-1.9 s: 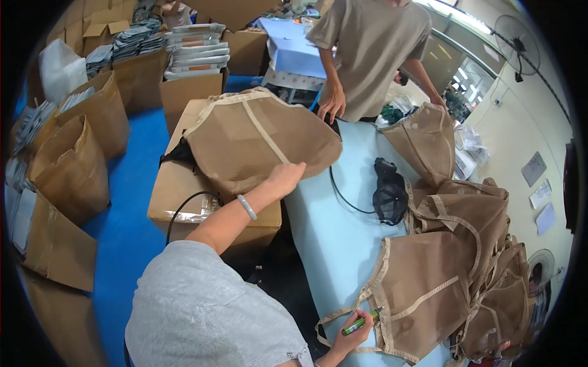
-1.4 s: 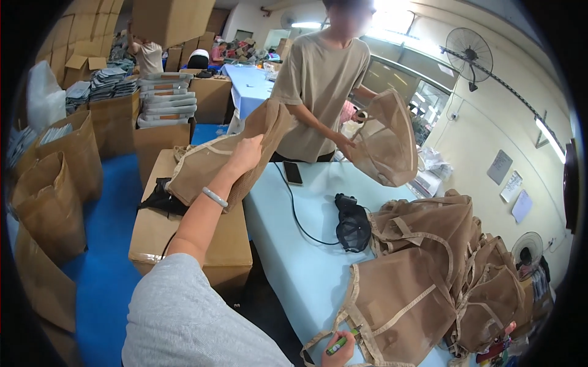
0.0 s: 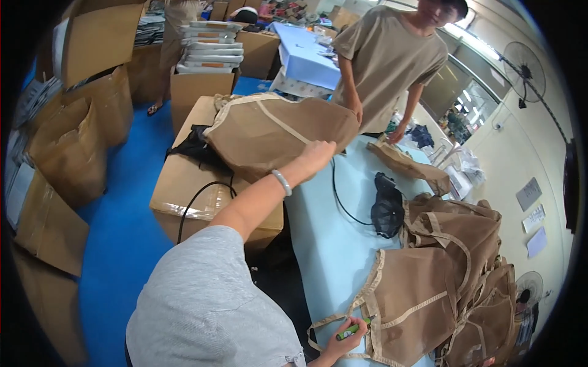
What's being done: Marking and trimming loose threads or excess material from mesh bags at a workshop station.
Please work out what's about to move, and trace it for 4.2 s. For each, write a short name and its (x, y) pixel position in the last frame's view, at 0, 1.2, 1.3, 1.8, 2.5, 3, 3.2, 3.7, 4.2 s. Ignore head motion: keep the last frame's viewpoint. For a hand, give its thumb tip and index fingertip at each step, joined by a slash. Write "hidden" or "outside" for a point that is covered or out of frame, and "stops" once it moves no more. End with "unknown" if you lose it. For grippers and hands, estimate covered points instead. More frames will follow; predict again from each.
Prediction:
brown mesh bag with beige trim: (277, 134) (283, 144) (282, 143) (282, 144) (263, 140) (255, 146) stops
green pen-shaped tool: (352, 330) (355, 332) (355, 332) (351, 334) (344, 330) (345, 332) (345, 332) (364, 333) (356, 326)
left hand: (327, 150)/(327, 148) (328, 181)/(330, 175) (327, 182)/(330, 174) (326, 180)/(328, 174) (282, 168)/(292, 165) (334, 244)/(345, 239) (353, 303)/(359, 301) (341, 311)/(350, 304) (340, 312)/(349, 304)
right hand: (350, 321)/(357, 319) (352, 322)/(359, 322) (353, 323)/(360, 323) (351, 324)/(358, 323) (341, 322)/(349, 321) (342, 323)/(351, 323) (342, 323)/(349, 323) (362, 322)/(366, 319) (354, 315)/(353, 316)

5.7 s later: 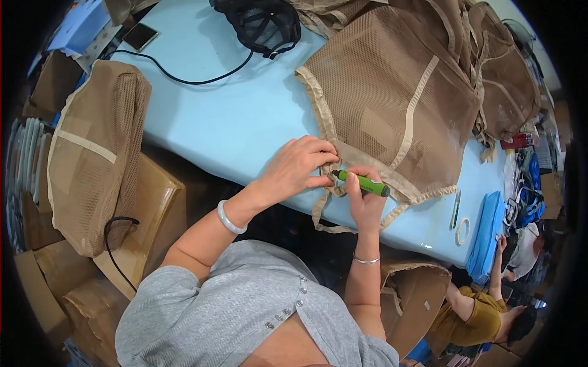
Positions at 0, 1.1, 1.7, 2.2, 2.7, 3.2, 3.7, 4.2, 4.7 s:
green pen-shaped tool: (363, 183) (363, 180) (362, 180) (367, 182) (368, 179) (363, 176) (360, 179) (376, 178) outside
right hand: (349, 173)/(349, 172) (350, 170)/(349, 169) (349, 170)/(349, 170) (356, 171)/(354, 171) (355, 169)/(354, 170) (348, 168)/(348, 166) (346, 170)/(346, 169) (364, 169)/(365, 165) outside/(262, 6)

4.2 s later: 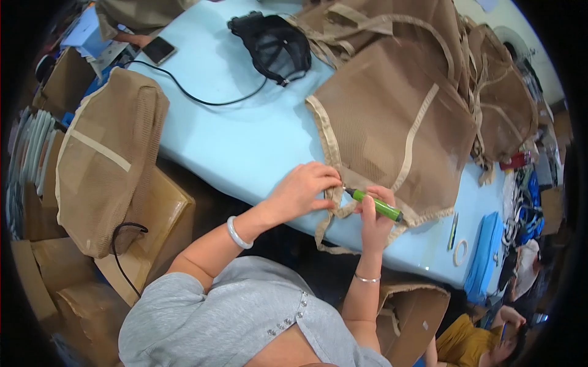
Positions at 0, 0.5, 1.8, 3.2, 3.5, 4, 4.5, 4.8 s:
green pen-shaped tool: (376, 205) (281, 25) hidden hidden hidden hidden hidden hidden
blue and green thread snips: (452, 232) (452, 232) (452, 232) (452, 232) (452, 232) (453, 225) (455, 242) (383, 209)
left hand: (331, 205)/(338, 184) (339, 210)/(342, 191) (343, 210)/(349, 189) (331, 199)/(338, 181) (322, 196)/(330, 178) (308, 171)/(316, 160) (306, 143)/(311, 131) (313, 126)/(317, 113)
right hand: (365, 195)/(366, 192) (263, 27)/(278, 36) (329, 48)/(338, 53) (421, 181)/(417, 174) (451, 242)/(451, 238) (449, 228)/(455, 222) (441, 229)/(446, 229) (371, 192)/(379, 184)

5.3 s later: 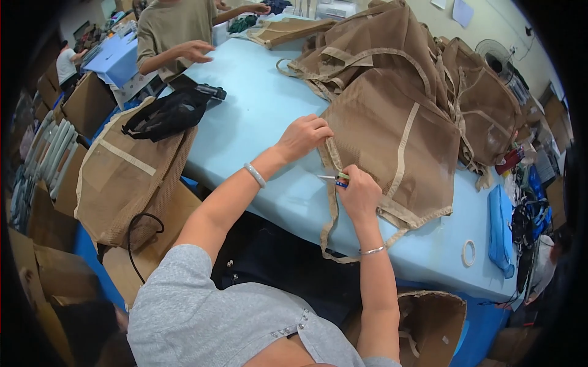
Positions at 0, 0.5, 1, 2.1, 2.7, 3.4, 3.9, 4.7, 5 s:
brown mesh bag with beige trim: (393, 149) (402, 160) (401, 157) (387, 163) (394, 164) (397, 165) (392, 172) (380, 160) (380, 160)
blue and green thread snips: (337, 180) (346, 168) (348, 173) (373, 202) (385, 202) (395, 215) (392, 234) (335, 186) (334, 185)
left hand: (325, 139)/(328, 136) (347, 152)/(347, 147) (341, 154)/(342, 151) (317, 162)/(318, 150) (331, 188)/(330, 187) (283, 247)/(289, 243) (325, 185)/(325, 179) (320, 179)/(322, 178) (322, 180)/(323, 180)
right hand: (338, 180)/(346, 171) (342, 166)/(358, 155) (360, 168)/(361, 166) (380, 200)/(381, 195) (388, 201)/(390, 198) (399, 212)/(399, 206) (392, 229)/(397, 215) (343, 193)/(354, 185) (341, 190)/(351, 182)

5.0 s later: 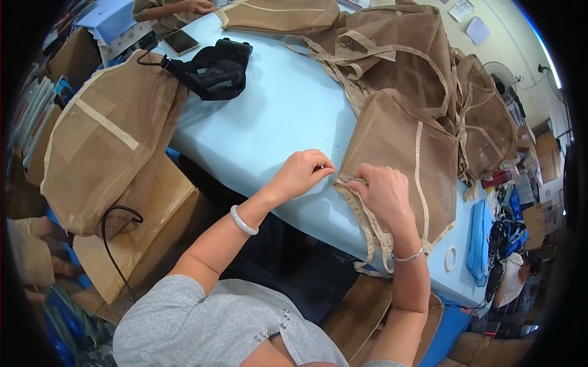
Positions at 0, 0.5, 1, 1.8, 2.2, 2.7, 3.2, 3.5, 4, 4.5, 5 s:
brown mesh bag with beige trim: (402, 158) (401, 159) (409, 177) (406, 181) (407, 173) (405, 175) (406, 174) (397, 168) (406, 169) stops
blue and green thread snips: (355, 180) (371, 175) (379, 220) (397, 209) (404, 196) (409, 194) (407, 191) (405, 190) (409, 194) (411, 201) (379, 207)
left hand: (331, 170)/(331, 169) (330, 179)/(326, 180) (349, 198)/(361, 189) (364, 181)/(358, 181) (365, 177)/(359, 179) (336, 179)/(341, 163) (337, 176)/(341, 164) (351, 195)/(357, 192) (355, 187)/(368, 181) stops
right hand: (351, 183)/(361, 177) (369, 179)/(379, 173) (365, 225)/(382, 219) (389, 208)/(391, 209) (392, 195)/(395, 199) (399, 187)/(399, 188) (396, 185)/(396, 186) (396, 186)/(397, 187) (400, 188)/(401, 187) (405, 202)/(402, 194) (376, 209)/(375, 200)

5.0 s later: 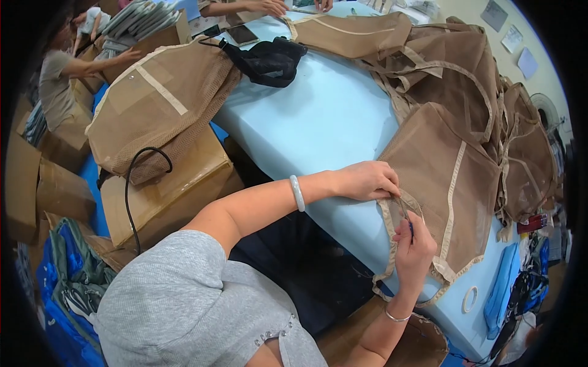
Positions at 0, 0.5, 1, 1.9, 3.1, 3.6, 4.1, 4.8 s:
blue and green thread snips: (407, 220) (415, 216) (403, 218) (404, 217) (407, 218) (414, 219) (417, 219) (406, 235)
left hand: (387, 199)/(398, 197) (382, 201)/(399, 193) (380, 207)/(399, 194) (380, 207)/(399, 194) (378, 207)/(399, 193) (382, 201)/(386, 195) (384, 201)/(389, 198) (377, 216)/(382, 213)
right hand: (404, 221)/(404, 212) (414, 218)/(415, 214) (402, 220)/(406, 218) (403, 220)/(406, 218) (402, 221)/(404, 219) (407, 220)/(409, 221) (411, 221)/(411, 217) (399, 238)/(409, 230)

